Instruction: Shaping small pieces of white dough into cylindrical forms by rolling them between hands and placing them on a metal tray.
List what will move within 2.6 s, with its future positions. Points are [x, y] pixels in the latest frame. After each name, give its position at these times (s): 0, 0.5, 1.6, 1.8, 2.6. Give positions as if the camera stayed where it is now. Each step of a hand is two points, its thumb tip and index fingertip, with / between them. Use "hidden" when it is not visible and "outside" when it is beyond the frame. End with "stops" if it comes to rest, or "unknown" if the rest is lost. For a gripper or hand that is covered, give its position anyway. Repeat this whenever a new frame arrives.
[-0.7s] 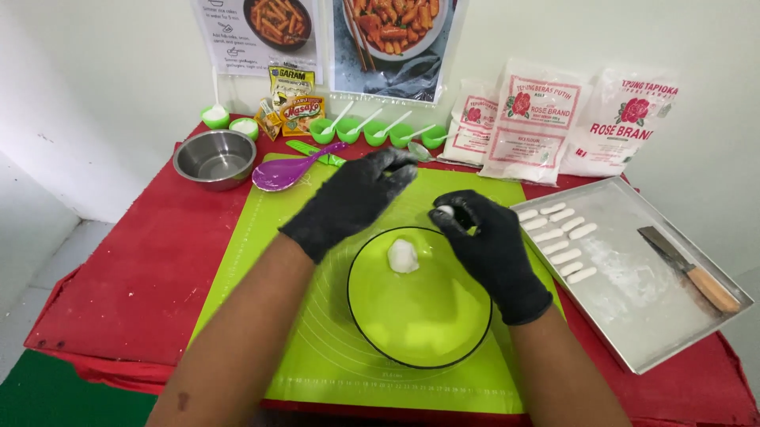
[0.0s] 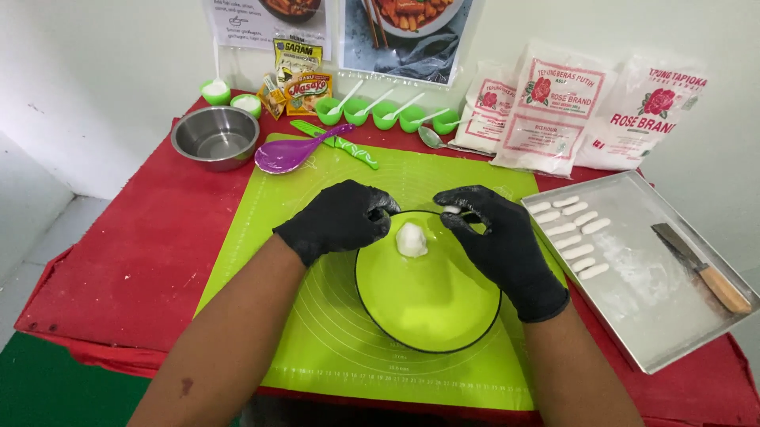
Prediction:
small white dough piece: [452, 210] [449, 209] [429, 213] [428, 227] hidden
left hand: [389, 222]/[393, 214] [392, 179]/[433, 168] [432, 223]/[434, 215] [433, 239]/[432, 218] [431, 233]/[437, 226]
right hand: [442, 211]/[440, 197] [441, 207]/[442, 199] [419, 223]/[427, 204] [418, 232]/[427, 212] [420, 232]/[420, 214]

